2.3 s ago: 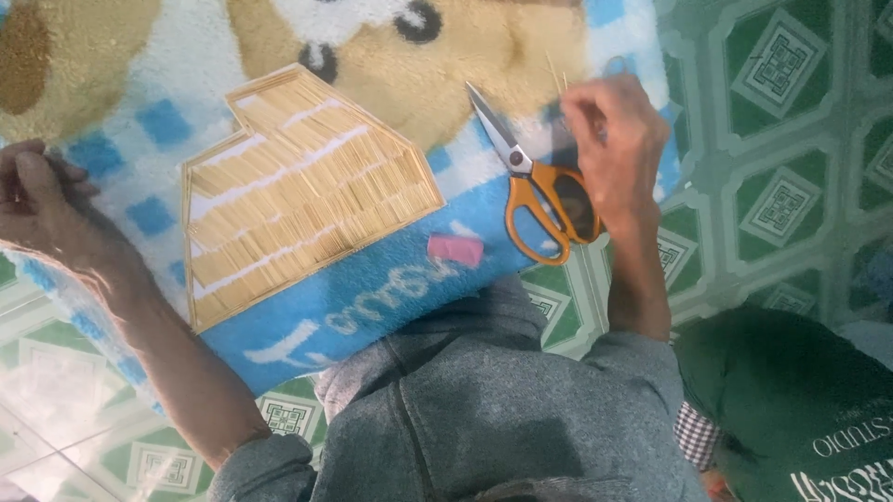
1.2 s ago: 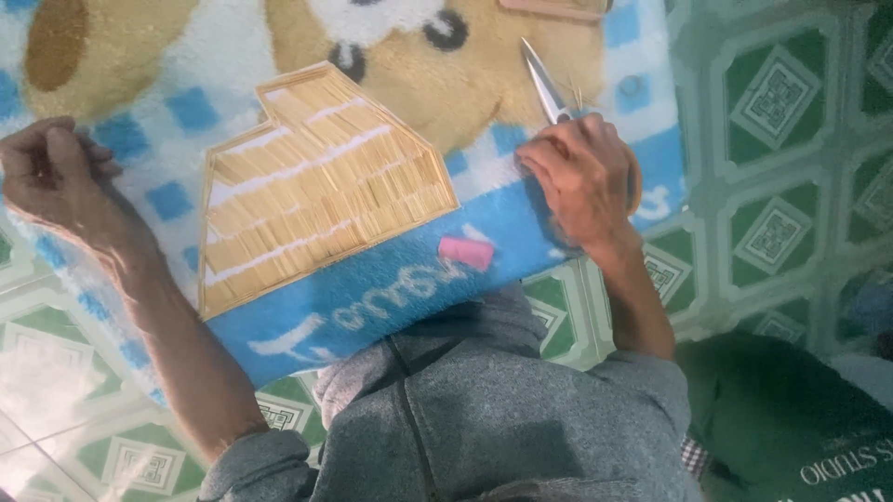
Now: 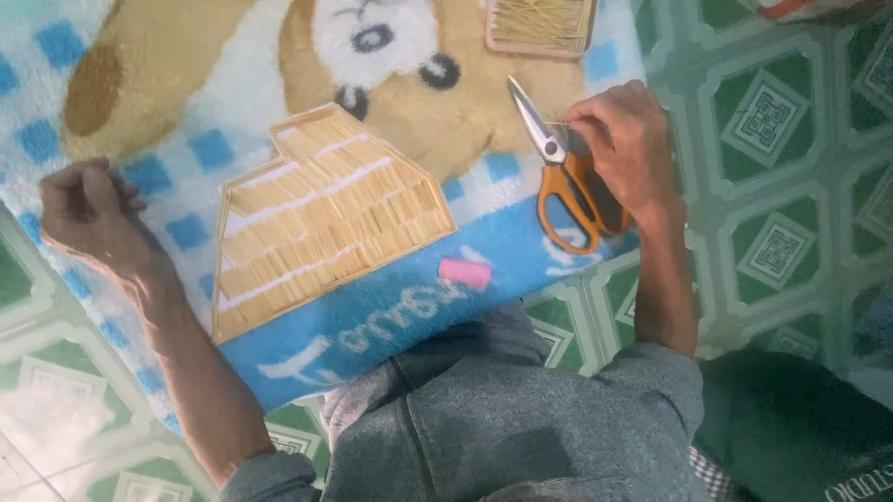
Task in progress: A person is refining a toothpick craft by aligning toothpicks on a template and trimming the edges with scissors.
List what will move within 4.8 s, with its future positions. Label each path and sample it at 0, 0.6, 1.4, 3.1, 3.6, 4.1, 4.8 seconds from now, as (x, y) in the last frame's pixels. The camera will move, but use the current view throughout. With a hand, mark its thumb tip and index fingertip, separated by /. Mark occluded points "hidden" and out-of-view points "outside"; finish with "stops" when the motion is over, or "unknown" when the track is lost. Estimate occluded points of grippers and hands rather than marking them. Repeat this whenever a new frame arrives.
left hand: (92, 172)/(104, 173) (98, 163)/(111, 171) (117, 171)/(125, 174) unknown
right hand: (574, 120)/(574, 118) (573, 113)/(582, 113) (590, 90)/(600, 85) (464, 219)/(468, 206) (438, 226)/(441, 219) (464, 235)/(458, 227) (471, 234)/(468, 225)

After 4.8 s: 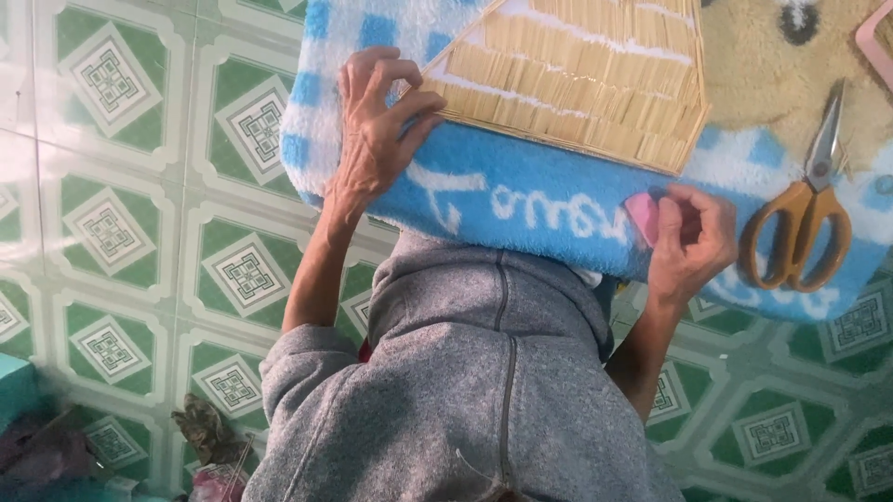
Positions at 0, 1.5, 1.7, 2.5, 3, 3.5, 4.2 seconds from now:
thin wooden toothpick: hidden (426, 111) (425, 111) (428, 120) (426, 120) (417, 133) (420, 107)
left hand: (444, 112)/(437, 103) (396, 105)/(386, 95) stops
right hand: (665, 199)/(672, 190) (672, 198)/(676, 187) (672, 197)/(676, 188) (673, 199)/(676, 190) (448, 137)/(455, 141) (444, 130)/(449, 137) (449, 93)/(453, 109)

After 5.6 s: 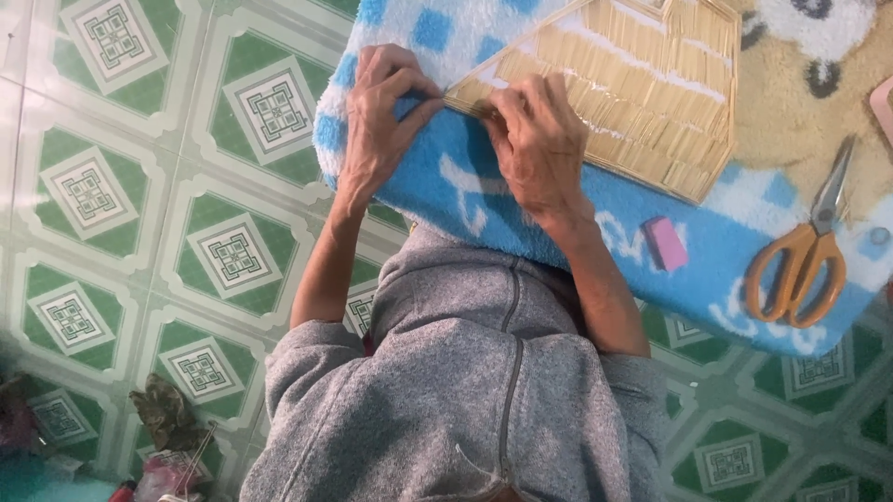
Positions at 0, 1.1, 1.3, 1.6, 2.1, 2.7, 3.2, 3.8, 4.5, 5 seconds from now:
left hand: (444, 104)/(435, 97) (443, 102)/(436, 93) (441, 101)/(435, 93) (441, 92)/(434, 89) (477, 121)/(474, 117) (475, 116)/(471, 113) (468, 113)/(473, 107) (472, 96)/(474, 100) (478, 95)/(482, 99) (484, 113)/(493, 92)
right hand: (484, 104)/(490, 105) (480, 103)/(488, 106) (504, 103)/(506, 115) (548, 188)/(549, 189) (538, 209)/(543, 207) stops

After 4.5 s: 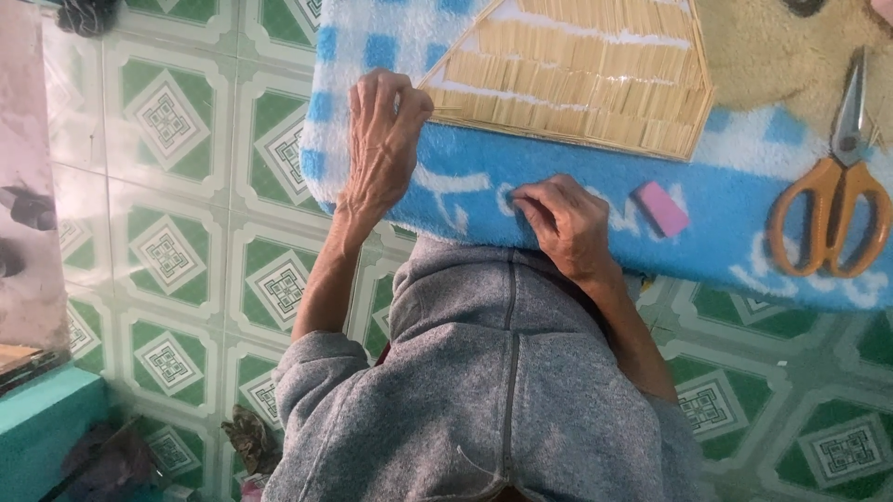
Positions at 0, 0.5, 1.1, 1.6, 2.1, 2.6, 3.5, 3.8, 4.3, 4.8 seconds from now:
left hand: (427, 103)/(429, 106) (441, 118)/(441, 97) (437, 114)/(436, 111) (434, 112)/(435, 107) (437, 116)/(432, 107) (436, 116)/(431, 108) (497, 137)/(491, 121) (494, 134)/(490, 124) stops
right hand: (514, 199)/(519, 195) (514, 200)/(519, 195) (515, 199)/(519, 196) (515, 199)/(519, 194) (517, 196)/(520, 193) (517, 198)/(521, 195) (534, 135)/(543, 129) (538, 131)/(542, 130) stops

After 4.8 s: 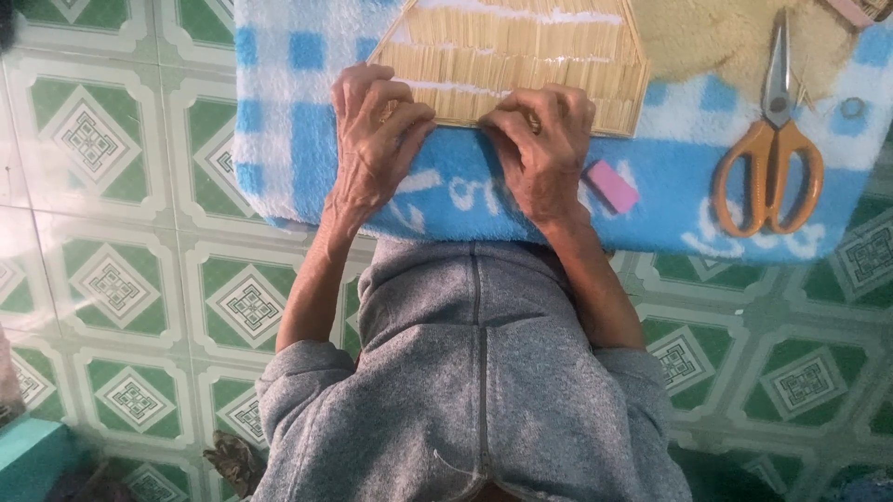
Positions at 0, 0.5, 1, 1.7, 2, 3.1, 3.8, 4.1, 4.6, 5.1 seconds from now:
left hand: (436, 120)/(428, 113) (474, 121)/(474, 110) (471, 126)/(468, 122) (450, 108)/(449, 99) (444, 101)/(440, 96) (365, 118)/(359, 107) (365, 113)/(362, 109) (364, 106)/(358, 106) (421, 115)/(411, 99) (421, 112)/(417, 105)
right hand: (481, 116)/(487, 118) (488, 118)/(489, 122) (479, 127)/(488, 125) (485, 104)/(493, 114) (481, 106)/(489, 114) (479, 122)/(489, 127) (480, 119)/(491, 127) (501, 116)/(510, 123) (597, 152)/(599, 154) (605, 152)/(608, 150)

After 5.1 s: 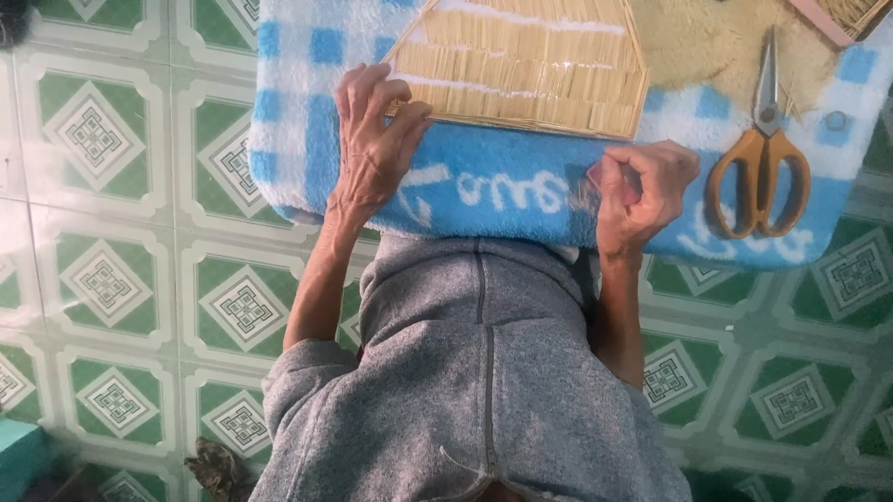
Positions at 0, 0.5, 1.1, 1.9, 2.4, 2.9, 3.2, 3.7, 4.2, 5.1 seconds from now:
left hand: (431, 116)/(427, 109) (429, 111)/(426, 106) (415, 105)/(416, 97) (555, 145)/(568, 129) (584, 136)/(595, 124) (589, 136)/(591, 129) (589, 132)/(590, 130) (596, 131)/(594, 131) (594, 128)/(593, 128) (595, 116)/(597, 113)
right hand: (608, 158)/(610, 155) (617, 152)/(622, 152) (621, 128)/(628, 134) (604, 130)/(613, 131) (608, 128)/(620, 130) (614, 127)/(621, 132) (612, 125)/(623, 131) (667, 121)/(674, 121) (635, 123)/(643, 127) (616, 127)/(627, 133)

